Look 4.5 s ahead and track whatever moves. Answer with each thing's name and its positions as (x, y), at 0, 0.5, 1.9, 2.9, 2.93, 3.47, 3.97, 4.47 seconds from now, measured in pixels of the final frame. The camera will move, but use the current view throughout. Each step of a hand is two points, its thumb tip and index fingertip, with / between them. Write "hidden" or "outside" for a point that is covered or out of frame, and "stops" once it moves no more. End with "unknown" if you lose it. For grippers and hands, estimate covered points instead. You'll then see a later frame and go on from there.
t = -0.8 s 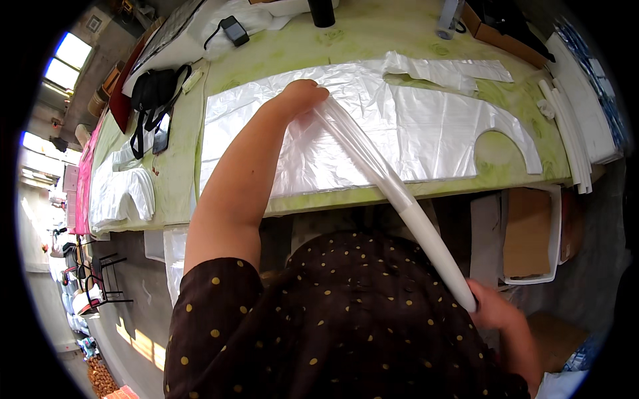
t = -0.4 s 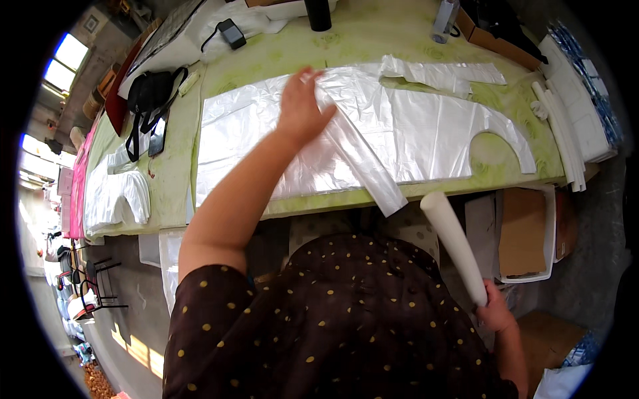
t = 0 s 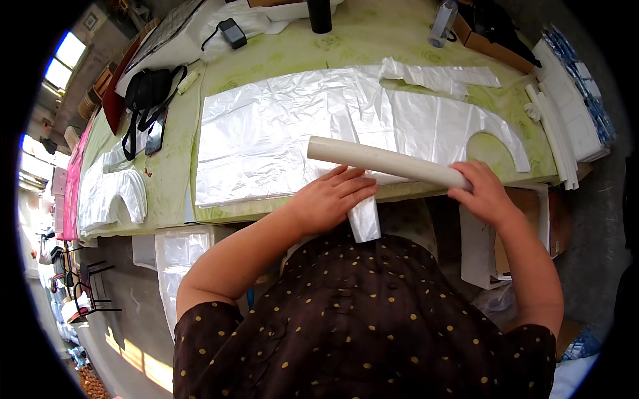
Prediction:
long off-white tube: (389, 163) (412, 102) stops
thin translucent plastic bag: (356, 180) (358, 194) (365, 189) (380, 158) (380, 159) (374, 161) (349, 226) (277, 224)
left hand: (348, 209)/(373, 185) (352, 203)/(375, 178) (351, 212)/(374, 175) (372, 166)/(376, 136) (375, 170)/(379, 140) (364, 231)/(363, 220) (346, 222)/(350, 212) (264, 233)/(262, 229)
right hand: (454, 194)/(455, 169) (408, 174)/(403, 141) (387, 182)/(383, 170) (393, 168)/(396, 163) (393, 168)/(396, 160) (385, 167)/(386, 150) (361, 210)/(358, 197) (346, 214)/(343, 202)

